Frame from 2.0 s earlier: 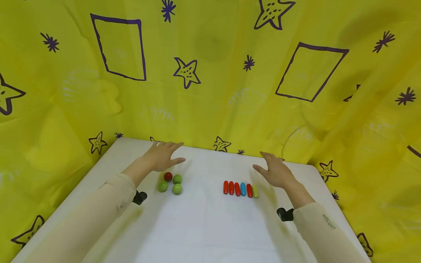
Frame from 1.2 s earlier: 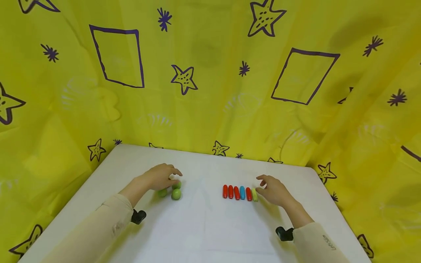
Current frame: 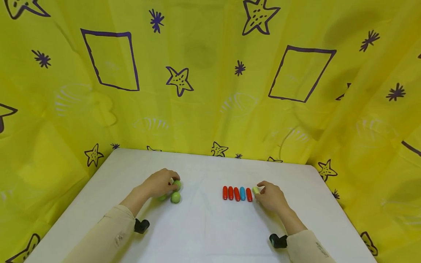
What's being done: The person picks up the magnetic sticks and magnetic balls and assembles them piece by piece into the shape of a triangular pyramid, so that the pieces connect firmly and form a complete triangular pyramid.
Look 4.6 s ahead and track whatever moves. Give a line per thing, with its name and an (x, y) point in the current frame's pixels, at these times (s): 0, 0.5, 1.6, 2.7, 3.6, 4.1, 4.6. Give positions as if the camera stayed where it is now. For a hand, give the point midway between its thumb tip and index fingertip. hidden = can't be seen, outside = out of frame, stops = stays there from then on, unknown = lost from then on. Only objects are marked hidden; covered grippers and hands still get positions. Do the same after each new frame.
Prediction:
green magnetic ball: (177, 185) (181, 183) (195, 192) (207, 202) stops
light green magnetic stick: (256, 191) (253, 187) (230, 195) (218, 203) (217, 206) stops
left hand: (181, 185) (186, 184) (200, 192) (212, 202) (211, 206) stops
right hand: (260, 192) (258, 189) (234, 198) (222, 205) (244, 191) (251, 192) (253, 194)

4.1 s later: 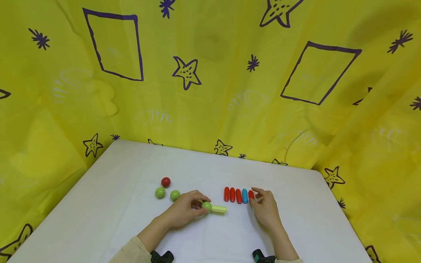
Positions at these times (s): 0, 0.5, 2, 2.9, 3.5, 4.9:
red magnetic stick: (251, 195) (255, 197) (239, 189) (218, 200) (214, 203) (207, 196)
right hand: (255, 195) (256, 198) (239, 190) (221, 200) stops

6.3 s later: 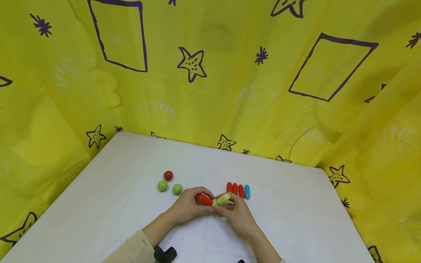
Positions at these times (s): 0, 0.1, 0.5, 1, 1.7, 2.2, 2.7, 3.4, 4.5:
green magnetic ball: (177, 189) (177, 189) (177, 189) (177, 189) (178, 189) (185, 193) (193, 195) (196, 196) (198, 197)
left hand: (217, 204) (216, 204) (213, 199) (201, 190) (184, 192) (190, 195) (197, 196) (202, 198) (204, 197)

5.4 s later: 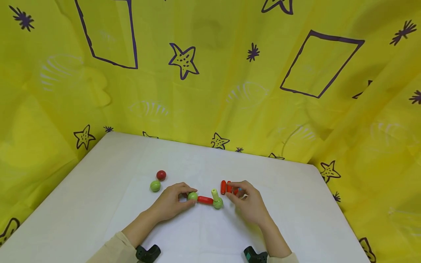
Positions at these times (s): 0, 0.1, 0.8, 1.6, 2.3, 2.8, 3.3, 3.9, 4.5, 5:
blue magnetic stick: (242, 188) (242, 188) (243, 188) (240, 182) (212, 192) (208, 197) (207, 197) stops
left hand: (199, 198) (199, 198) (201, 200) (201, 200) (204, 203) stops
right hand: (231, 191) (241, 185) (245, 189) (246, 179) (216, 193) (210, 196) (216, 200) (220, 206) (220, 207) (219, 210)

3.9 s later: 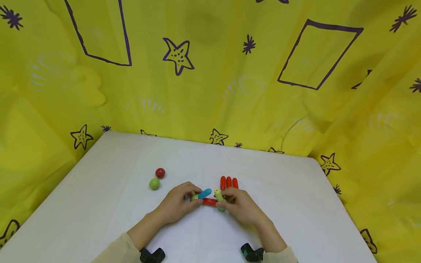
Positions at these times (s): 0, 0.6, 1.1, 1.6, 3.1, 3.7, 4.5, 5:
blue magnetic stick: (205, 194) (204, 193) (204, 196) (204, 197) (205, 204) (205, 204) (202, 203) (203, 200)
green magnetic ball: (154, 183) (154, 183) (154, 183) (154, 183) (161, 184) (184, 190) (213, 202) (213, 198)
left hand: (206, 199) (205, 199) (206, 200) (201, 195) (167, 187) (190, 193) (219, 206) (220, 202)

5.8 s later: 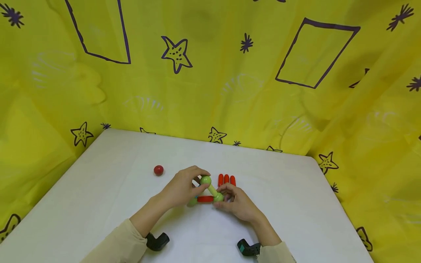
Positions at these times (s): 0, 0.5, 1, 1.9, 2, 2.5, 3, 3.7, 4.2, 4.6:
light green magnetic stick: (212, 190) (206, 194) (205, 195) (206, 192) stops
red magnetic stick: (206, 199) (209, 207) (211, 207) (211, 203) stops
green magnetic ball: (192, 202) (200, 219) (203, 220) (204, 215) stops
blue magnetic stick: (199, 196) (197, 203) (197, 207) (198, 202) stops
green magnetic ball: (206, 181) (193, 189) (192, 193) (193, 189) stops
red magnetic stick: (232, 180) (232, 180) (232, 180) (233, 182) (235, 182) (238, 179) (232, 178) (222, 184) (217, 188) (217, 191)
left hand: (211, 183) (199, 189) stops
right hand: (218, 200) (218, 198) (219, 194) (239, 182) (239, 183) (242, 181) (235, 182) (223, 189) (219, 192) (218, 194)

